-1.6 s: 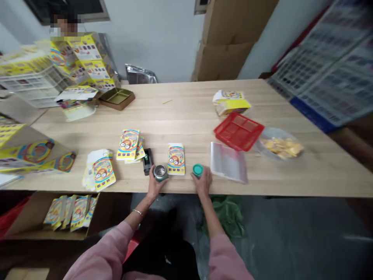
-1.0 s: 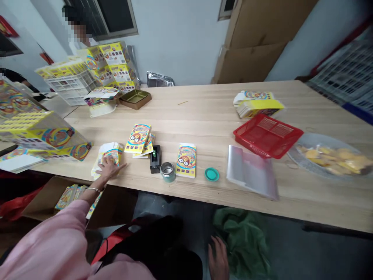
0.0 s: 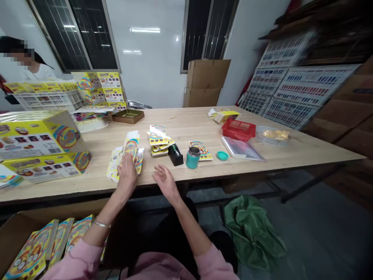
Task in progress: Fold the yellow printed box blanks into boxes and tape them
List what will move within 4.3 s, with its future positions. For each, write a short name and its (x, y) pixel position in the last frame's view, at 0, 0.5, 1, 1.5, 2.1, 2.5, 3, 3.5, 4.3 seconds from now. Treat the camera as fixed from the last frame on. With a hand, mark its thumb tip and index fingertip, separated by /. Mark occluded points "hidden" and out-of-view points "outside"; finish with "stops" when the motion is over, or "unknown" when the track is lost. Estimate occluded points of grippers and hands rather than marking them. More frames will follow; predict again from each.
yellow printed box blank: (131, 149) (172, 191) (196, 218) (198, 229) (198, 216) (200, 221) (207, 233) (198, 254) (195, 259)
left hand: (134, 166)/(132, 154) (163, 176)/(163, 169) (195, 204)/(190, 190) (200, 232)/(196, 197) (194, 203)/(192, 197) (199, 206)/(196, 187) (203, 221)/(203, 204) (196, 217)/(196, 217) (195, 213)/(203, 211)
right hand: (152, 175)/(156, 166) (180, 179)/(189, 170) (198, 201)/(210, 194) (203, 219)/(211, 201) (208, 217)/(220, 206) (214, 215)/(234, 201) (220, 232)/(222, 216) (216, 230)/(218, 223) (212, 228)/(209, 221)

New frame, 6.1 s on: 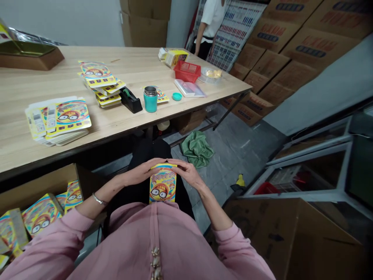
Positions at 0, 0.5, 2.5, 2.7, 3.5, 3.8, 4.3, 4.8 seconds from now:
teal metal flask: (150, 100) (150, 100) (170, 79) (169, 81) stops
yellow printed box blank: (163, 184) (159, 187) hidden (140, 137) (127, 140) stops
left hand: (162, 170)/(167, 161) (158, 171)/(161, 168) unknown
right hand: (172, 167)/(167, 162) (168, 170)/(163, 168) (166, 80)/(172, 74) (167, 82)/(175, 74) (128, 94)/(130, 99) (130, 93)/(132, 97) (131, 95)/(133, 98) (131, 97)/(133, 100)

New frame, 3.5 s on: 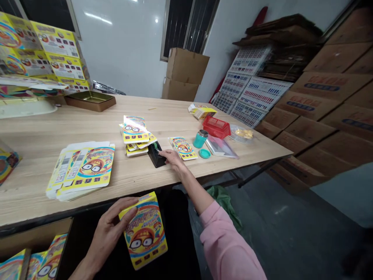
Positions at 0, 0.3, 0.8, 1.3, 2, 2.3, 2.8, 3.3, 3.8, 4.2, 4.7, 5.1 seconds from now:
yellow printed box blank: (144, 230) (143, 236) (144, 235) (143, 237) (143, 236) (143, 234) (140, 225) (151, 214) (154, 220) (148, 220) (157, 214) (155, 213)
left hand: (136, 210)/(138, 202) (137, 213)/(140, 206) (137, 212)/(140, 205) (137, 213)/(139, 205) (136, 211)/(138, 204) (135, 207)/(136, 200) (135, 203)/(137, 195) (148, 209)/(153, 199) (149, 214)/(154, 202) (143, 206)/(148, 197) (150, 215)/(155, 201) (149, 219)/(158, 207)
right hand: (159, 152)/(159, 155) (162, 153)/(162, 155) (162, 155)/(163, 157) (161, 157)/(162, 157) (163, 158)/(168, 155) (163, 160)/(168, 159) (166, 181)/(176, 178) (156, 205)/(168, 202) (156, 210)/(171, 206) (166, 217)/(179, 214) (160, 210)/(171, 208) (160, 212)/(171, 210)

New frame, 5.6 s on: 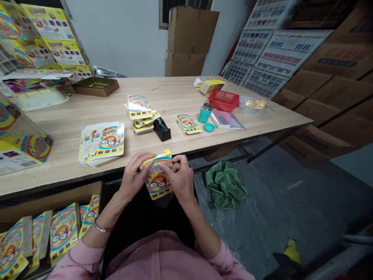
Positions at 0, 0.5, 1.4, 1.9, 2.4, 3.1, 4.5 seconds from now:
yellow printed box blank: (158, 176) (156, 179) (175, 135) (181, 120) (167, 115) stops
yellow printed box blank: (188, 123) (188, 123) (188, 123) (188, 123) (188, 123) hidden (172, 241)
left hand: (153, 162)/(157, 157) (148, 153)/(143, 149) (139, 166)/(142, 162) (141, 171)/(146, 170) (142, 177)/(147, 176) (164, 168)/(167, 165) (160, 200)/(162, 202)
right hand: (161, 163)/(172, 162) (162, 168)/(164, 157) unknown

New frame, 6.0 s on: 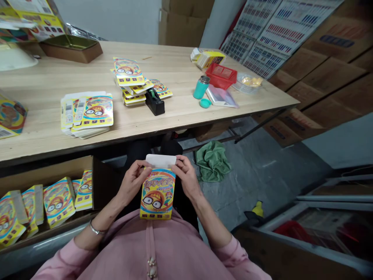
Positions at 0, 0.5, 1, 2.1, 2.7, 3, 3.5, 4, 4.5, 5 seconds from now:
yellow printed box blank: (158, 190) (158, 190) (159, 191) (162, 199) (158, 177) (148, 145) (119, 131) (121, 118) (129, 90) (144, 78)
left hand: (151, 169)/(149, 168) (148, 166)/(146, 167) (150, 159)/(148, 166) (160, 180)/(164, 171) (151, 155)/(153, 153) (137, 131)/(137, 129) (110, 125)/(110, 123) (112, 115)/(112, 112) (125, 94)/(126, 92) (143, 99)/(145, 98)
right hand: (172, 167)/(173, 161) (172, 167)/(174, 159) (173, 163)/(168, 167) (175, 176)/(170, 176) (180, 147)/(176, 144) (169, 102)/(168, 104) (153, 99)/(157, 101) (157, 98)/(159, 102) (161, 103)/(162, 108) (150, 91)/(149, 102)

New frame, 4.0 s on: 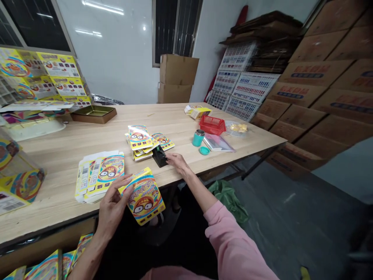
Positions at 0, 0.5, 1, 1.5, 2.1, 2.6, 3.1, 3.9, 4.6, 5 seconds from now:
yellow printed box blank: (143, 197) (150, 172) (163, 165) (166, 168) (165, 196) (171, 139) (163, 141) stops
yellow printed box blank: (109, 170) (109, 170) (109, 170) (109, 170) (109, 170) (109, 170) (109, 175) (136, 191) (143, 197) (145, 190)
left hand: (132, 186)/(131, 182) (144, 167)/(144, 164) (160, 172)/(161, 170) (161, 176)/(162, 173) (155, 167)/(151, 162) (141, 176)/(137, 169) (101, 184)/(97, 180) (127, 186)/(125, 177) (145, 193)/(142, 190) (138, 185)/(135, 179)
right hand: (166, 155)/(167, 158) (170, 162)/(171, 165) (165, 166)/(163, 171) (163, 172)/(164, 179) (169, 178)/(171, 165) (170, 132)/(171, 133) (132, 167)/(138, 173) (133, 176)/(142, 169) (139, 182)/(143, 180) (152, 179)/(158, 160)

